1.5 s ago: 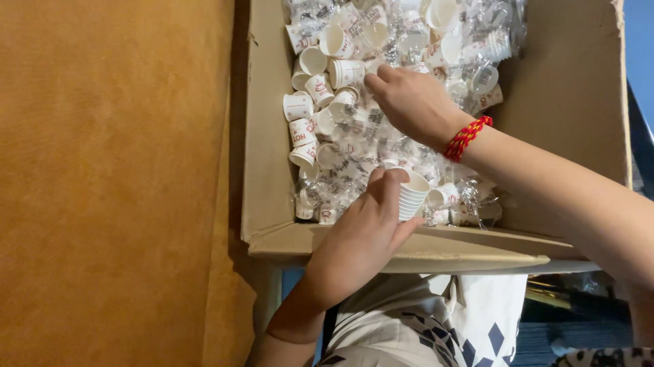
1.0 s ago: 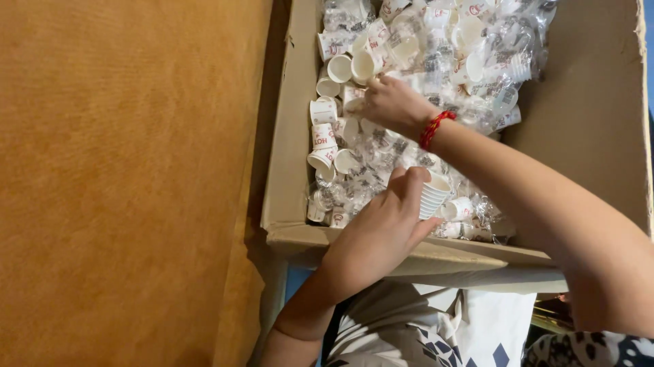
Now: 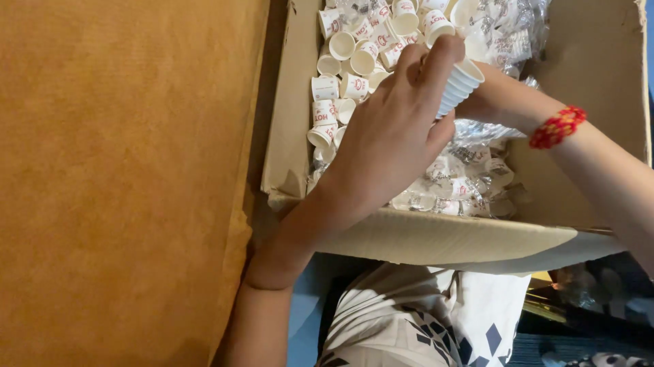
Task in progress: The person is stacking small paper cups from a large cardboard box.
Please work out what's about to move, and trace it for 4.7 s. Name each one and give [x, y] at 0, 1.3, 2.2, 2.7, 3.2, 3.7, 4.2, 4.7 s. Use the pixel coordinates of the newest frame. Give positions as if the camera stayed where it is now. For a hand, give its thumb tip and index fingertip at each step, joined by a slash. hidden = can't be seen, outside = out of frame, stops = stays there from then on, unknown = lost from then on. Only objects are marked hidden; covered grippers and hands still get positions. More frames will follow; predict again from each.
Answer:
stack of nested paper cups: [456, 88] [417, 152] [427, 157] [424, 158] [426, 158] [400, 132] [390, 125] [390, 124]
few nested white paper cups: hidden [460, 132] [449, 142] [451, 134] [497, 117] hidden hidden hidden
left hand: [455, 105]/[449, 49] [443, 171]/[429, 110] [442, 176]/[440, 107] [448, 168]/[431, 126] [448, 169]/[431, 121] [432, 125]/[396, 110] [420, 116]/[385, 95] [418, 116]/[382, 94]
right hand: [434, 110]/[428, 97] [483, 152]/[484, 143] [471, 164]/[468, 150] [473, 148]/[473, 135] [529, 134]/[528, 133] [454, 76]/[446, 66] [396, 123]/[389, 105] [390, 129]/[392, 115]

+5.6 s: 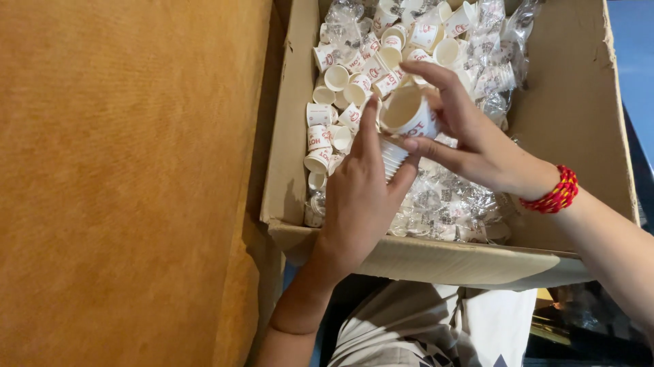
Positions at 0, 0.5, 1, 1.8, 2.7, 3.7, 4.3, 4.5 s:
stack of nested paper cups: [391, 158] [398, 158] [407, 161] [408, 168] [412, 175] [409, 158] stops
white paper cup with red print: [411, 113] [407, 138] [419, 135] [421, 139] hidden hidden hidden hidden
crumpled clear plastic wrapper: hidden hidden hidden hidden hidden [445, 191] [418, 112] [443, 115]
left hand: [418, 156]/[378, 95] [427, 158]/[389, 118] [435, 158]/[401, 115] [434, 170]/[405, 126] [433, 185]/[417, 128] [438, 161]/[392, 118] [438, 166]/[397, 124] [438, 169]/[397, 126]
right hand: [406, 150]/[400, 87] [416, 151]/[416, 147] [437, 132]/[441, 144] [421, 141]/[432, 148] [419, 150]/[426, 153] [431, 163]/[415, 141] [435, 126]/[432, 108] [450, 121]/[445, 94]

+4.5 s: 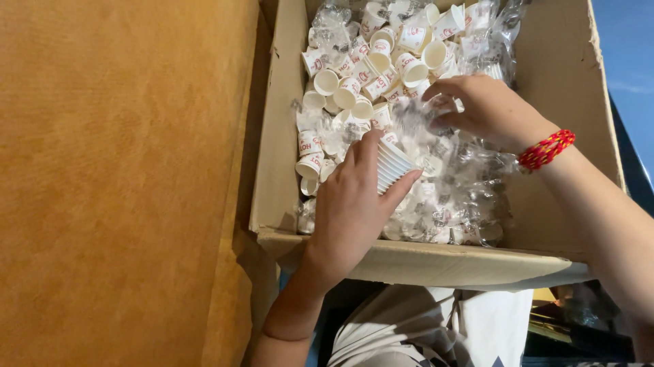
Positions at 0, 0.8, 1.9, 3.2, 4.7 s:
stack of nested paper cups: [390, 166] [391, 171] [401, 174] [413, 195] [387, 170]
left hand: [417, 173]/[375, 132] [413, 178]/[376, 133] [416, 181]/[395, 136] [420, 215]/[413, 157] [410, 193]/[378, 133]
right hand: [432, 123]/[426, 97] [402, 145]/[391, 132] [406, 162]/[390, 152] [470, 192]/[473, 169] [421, 182]/[409, 175]

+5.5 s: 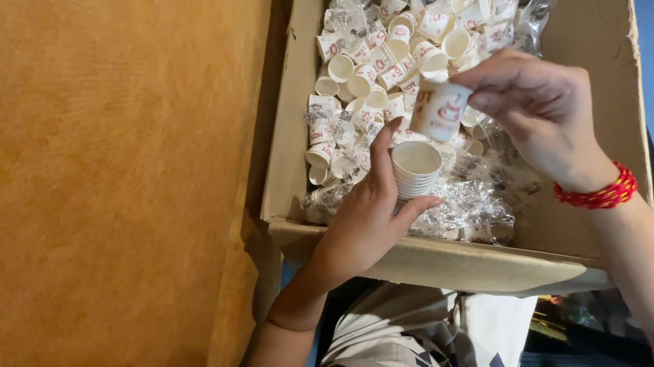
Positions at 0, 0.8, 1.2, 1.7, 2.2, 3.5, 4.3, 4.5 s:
left hand: [439, 196]/[391, 121] [436, 189]/[411, 129] [433, 191]/[409, 129] [432, 190]/[408, 129] [436, 194]/[412, 131] [430, 187]/[390, 130] [436, 189]/[404, 125] [435, 188]/[405, 124]
right hand: [479, 101]/[464, 78] [431, 203]/[415, 177] [420, 194]/[402, 181] [429, 191]/[430, 174] [448, 195]/[424, 189] [461, 137]/[417, 93] [448, 206]/[433, 188] [442, 211]/[424, 194]

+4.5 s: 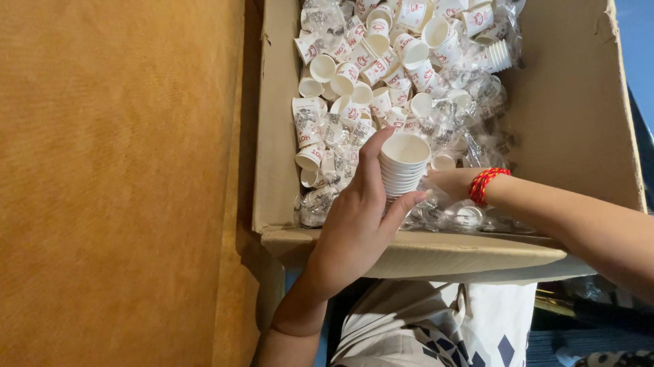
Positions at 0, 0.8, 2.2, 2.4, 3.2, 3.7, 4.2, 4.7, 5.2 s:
stack of nested paper cups: [404, 166] [408, 168] [365, 155] [366, 148] [383, 158] [368, 169] [370, 170] [366, 171] [364, 172]
left hand: [423, 190]/[386, 128] [425, 194]/[392, 129] [394, 168]/[331, 118] [394, 174]/[320, 109] [400, 182]/[357, 106] [367, 166]/[343, 110] [361, 164]/[343, 108] [359, 164]/[339, 109] [355, 163]/[336, 110]
right hand: [440, 203]/[421, 187] [434, 144]/[430, 146] [405, 195]/[363, 136] [391, 215]/[366, 176] [419, 132]/[416, 121] [459, 120]/[420, 121] [450, 128]/[410, 128] [445, 138]/[409, 136] [436, 142]/[401, 141]

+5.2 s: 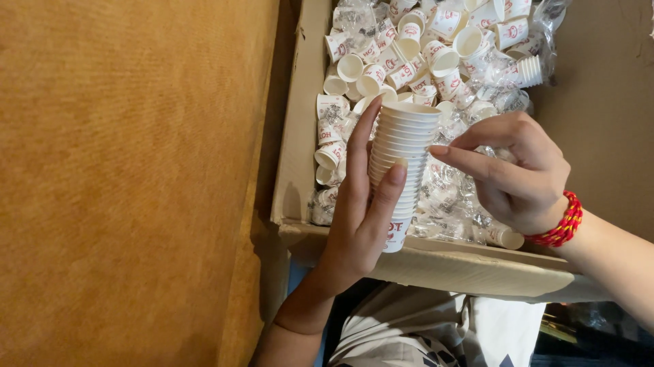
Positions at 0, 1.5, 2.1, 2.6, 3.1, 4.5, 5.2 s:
stack of nested paper cups: [401, 173] [394, 172] [392, 171] [391, 172] [393, 171] [394, 171] [400, 149]
left hand: [395, 162]/[378, 108] [386, 162]/[370, 108] [385, 162]/[366, 108] [381, 164]/[364, 108] [384, 161]/[368, 109] [386, 162]/[370, 108] [414, 160]/[380, 103]
right hand: [473, 153]/[439, 147] [462, 164]/[428, 170] [455, 170]/[427, 174] [453, 186]/[424, 180] [441, 185]/[425, 188] [431, 209]/[424, 212] [445, 193]/[426, 185]

